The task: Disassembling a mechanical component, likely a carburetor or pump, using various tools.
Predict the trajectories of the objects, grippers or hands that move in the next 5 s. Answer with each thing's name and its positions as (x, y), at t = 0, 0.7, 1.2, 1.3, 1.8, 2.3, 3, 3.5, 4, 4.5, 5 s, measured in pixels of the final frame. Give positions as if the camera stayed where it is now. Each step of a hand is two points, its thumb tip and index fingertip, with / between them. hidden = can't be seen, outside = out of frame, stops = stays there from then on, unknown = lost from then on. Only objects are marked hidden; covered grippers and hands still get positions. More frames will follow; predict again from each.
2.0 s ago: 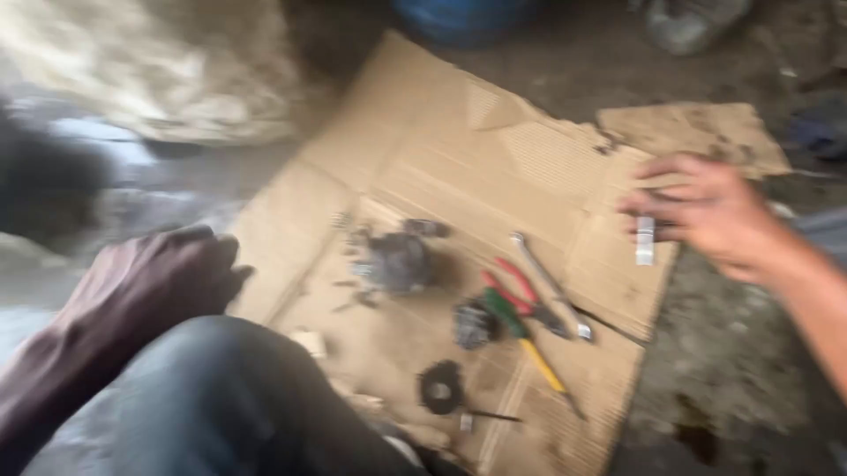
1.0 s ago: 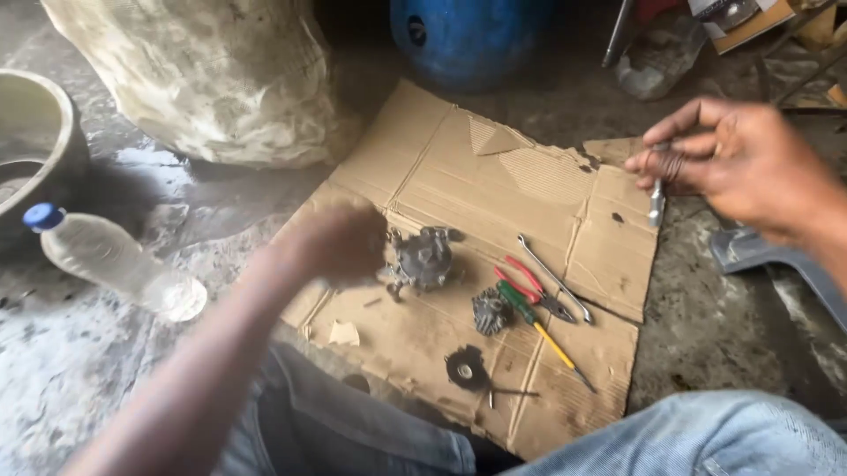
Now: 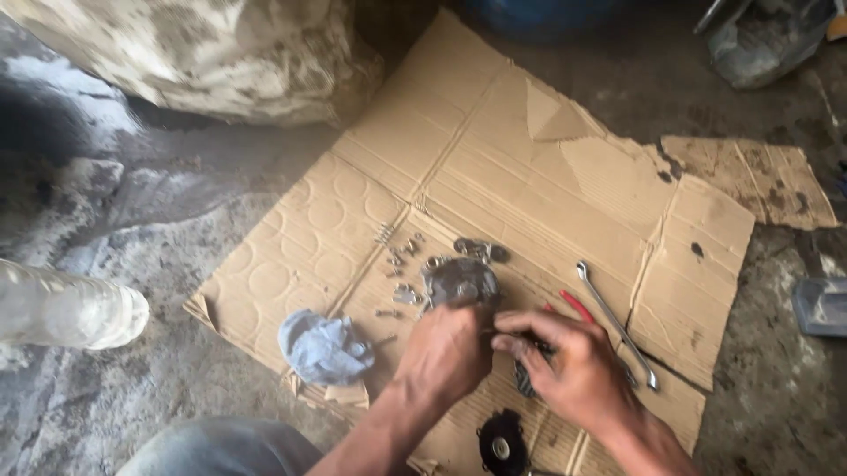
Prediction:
round metal carburetor body: (461, 287) (470, 301) (470, 302) (467, 301) (466, 301) (468, 298) (469, 299) (473, 297) (476, 295) (487, 304) (499, 322)
small steel socket wrench: (507, 335) (515, 335) (527, 339) (523, 333) (538, 340) hidden hidden hidden hidden (537, 317) (524, 356)
left hand: (492, 343)/(492, 319) (500, 355)/(509, 341) (501, 354)/(503, 337) (496, 354)/(506, 340) (501, 361)/(508, 344) (499, 368)/(508, 348) (503, 356)/(509, 340) (503, 355)/(515, 341) (499, 359)/(511, 339) (460, 321)/(446, 291) (450, 335)/(441, 329)
right hand: (514, 339)/(508, 324) (522, 344)/(537, 335) (517, 345)/(549, 347) (520, 346)/(545, 332) (532, 341)/(556, 339) (537, 347)/(560, 338) (523, 346)/(555, 359) (520, 352)/(548, 363) (517, 336)/(540, 342) (559, 323)/(576, 337) (541, 357)/(552, 348)

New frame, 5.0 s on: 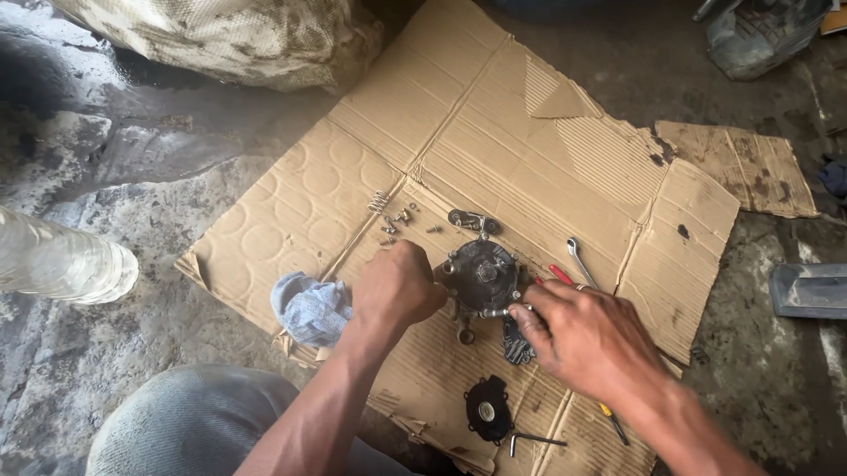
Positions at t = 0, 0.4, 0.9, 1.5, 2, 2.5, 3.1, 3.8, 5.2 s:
round metal carburetor body: (482, 278) (484, 275) (479, 279) (487, 289) (497, 280) (499, 285) (498, 280) (501, 279) (494, 278)
left hand: (432, 290)/(422, 284) (504, 392)/(461, 377) (489, 353)/(443, 325) (462, 315)/(450, 272) (482, 312)/(457, 269) (470, 304)/(460, 284) stops
right hand: (522, 312)/(532, 306) (514, 314)/(557, 350) (512, 313)/(543, 307) (512, 323)/(528, 314) (526, 317)/(541, 316) (526, 315)/(538, 323) (527, 312)/(544, 318) (521, 310)/(539, 319) (531, 302)/(542, 304)

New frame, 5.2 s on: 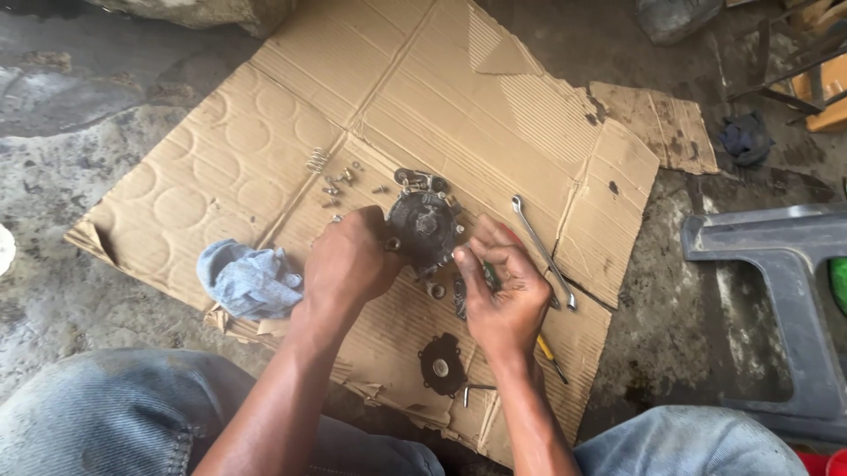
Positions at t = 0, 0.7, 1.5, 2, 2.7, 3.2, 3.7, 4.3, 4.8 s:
small steel socket wrench: hidden hidden (445, 260) (443, 258) (454, 189) (416, 180) (409, 182) (403, 181) (413, 175)
left hand: (404, 257)/(382, 237) (390, 250)/(383, 233) (387, 253)/(379, 236) (386, 252)/(378, 235) (388, 250)/(376, 236) (385, 247)/(378, 236) (385, 246)/(374, 234) (394, 260)/(350, 250) (397, 259)/(353, 247)
right hand: (461, 252)/(471, 252) (457, 252)/(465, 249) (454, 246)/(463, 250) (461, 246)/(467, 246) (484, 178)/(493, 174) (433, 169)/(445, 167) (419, 168)/(423, 161) (409, 168)/(425, 166) (416, 165)/(423, 161)

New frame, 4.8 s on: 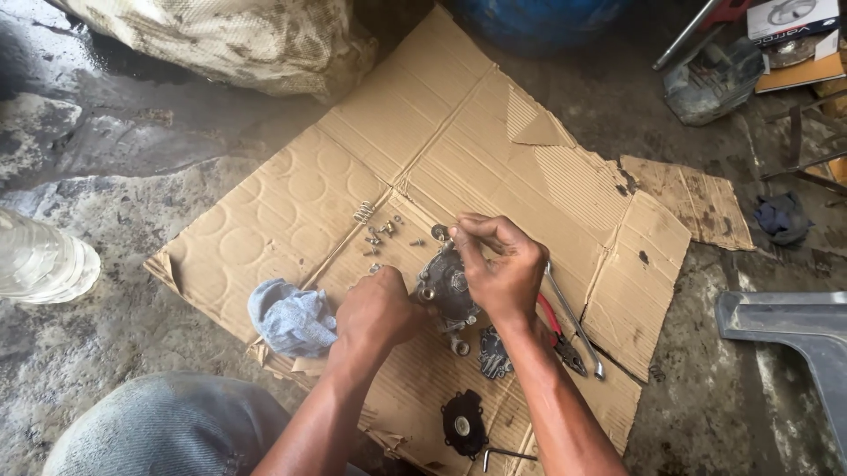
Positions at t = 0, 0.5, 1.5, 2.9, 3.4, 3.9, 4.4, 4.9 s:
right hand: (458, 229)/(464, 226) (456, 230)/(475, 233) (449, 233)/(459, 231) (469, 226)/(465, 210) (451, 227)/(492, 248) (481, 231)/(475, 219) (454, 219)/(482, 252) (483, 215)/(489, 215)

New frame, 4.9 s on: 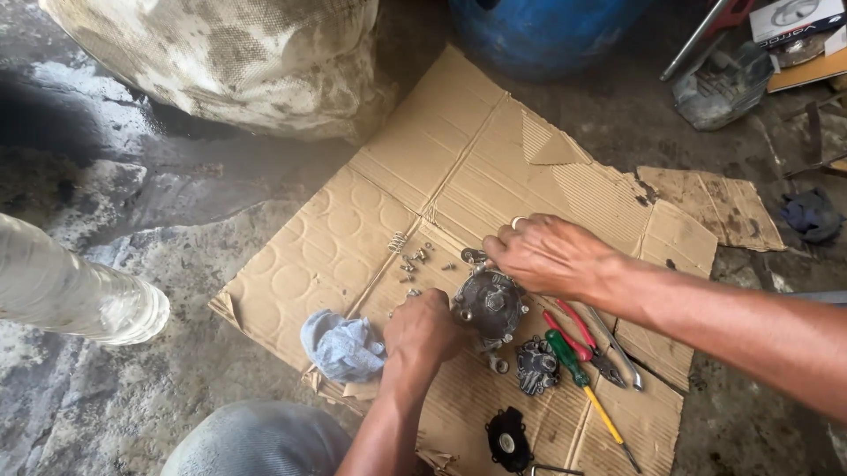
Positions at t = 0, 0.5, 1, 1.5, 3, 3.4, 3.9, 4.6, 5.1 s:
round metal carburetor body: (490, 305) (489, 309) (484, 313) (471, 316) (476, 330) (477, 326) (476, 330) (479, 319) (480, 313)
small steel socket wrench: (486, 262) (495, 266) (472, 289) (459, 288) hidden hidden hidden (479, 329) (466, 331)
left hand: (474, 334)/(443, 317) (470, 332)/(443, 316) (474, 325)/(455, 292) (476, 318)/(455, 297) (463, 293)/(463, 283) (455, 301)/(464, 289) (456, 294)/(462, 290) (470, 348)/(460, 300) (467, 346)/(457, 301)
right hand: (514, 239)/(520, 238) (508, 261)/(520, 267) (490, 287)/(484, 270) (481, 293)/(472, 273) (464, 284)/(499, 292) (466, 281)/(493, 293) (467, 284)/(488, 277) (498, 329)/(506, 315) (480, 325)/(510, 326)

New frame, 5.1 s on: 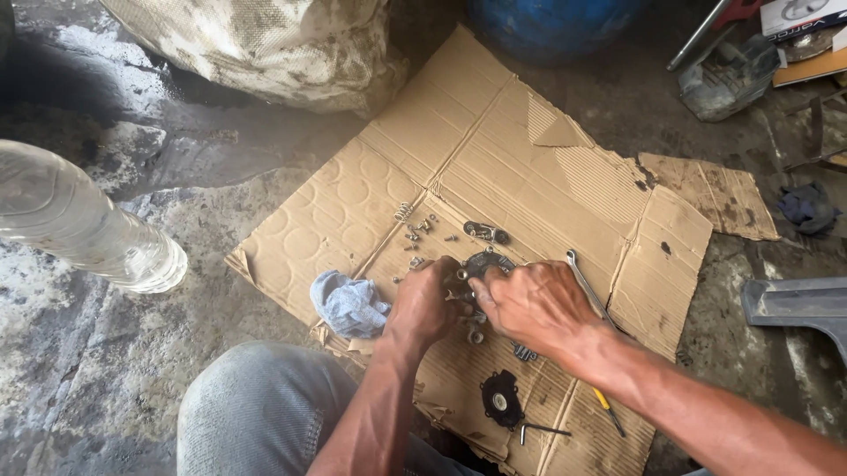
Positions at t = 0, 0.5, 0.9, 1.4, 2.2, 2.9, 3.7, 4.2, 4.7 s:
long steel ring spanner: (613, 332) (613, 332) (613, 332) (613, 332) (542, 235) (537, 280) (476, 281) (523, 256) (525, 292)
left hand: (465, 311)/(457, 268) (466, 306)/(459, 270) (470, 302)/(460, 271) (483, 307)/(482, 292) (481, 308)/(478, 293) (468, 329)/(462, 233) (481, 351)/(457, 266) stops
right hand: (479, 289)/(507, 292) (510, 293)/(493, 279) (481, 291)/(500, 299) (585, 271)/(591, 265) (491, 286)/(486, 278) (476, 303)/(473, 292) (488, 279)/(511, 289) (497, 288)/(497, 273) (491, 305)/(484, 285)

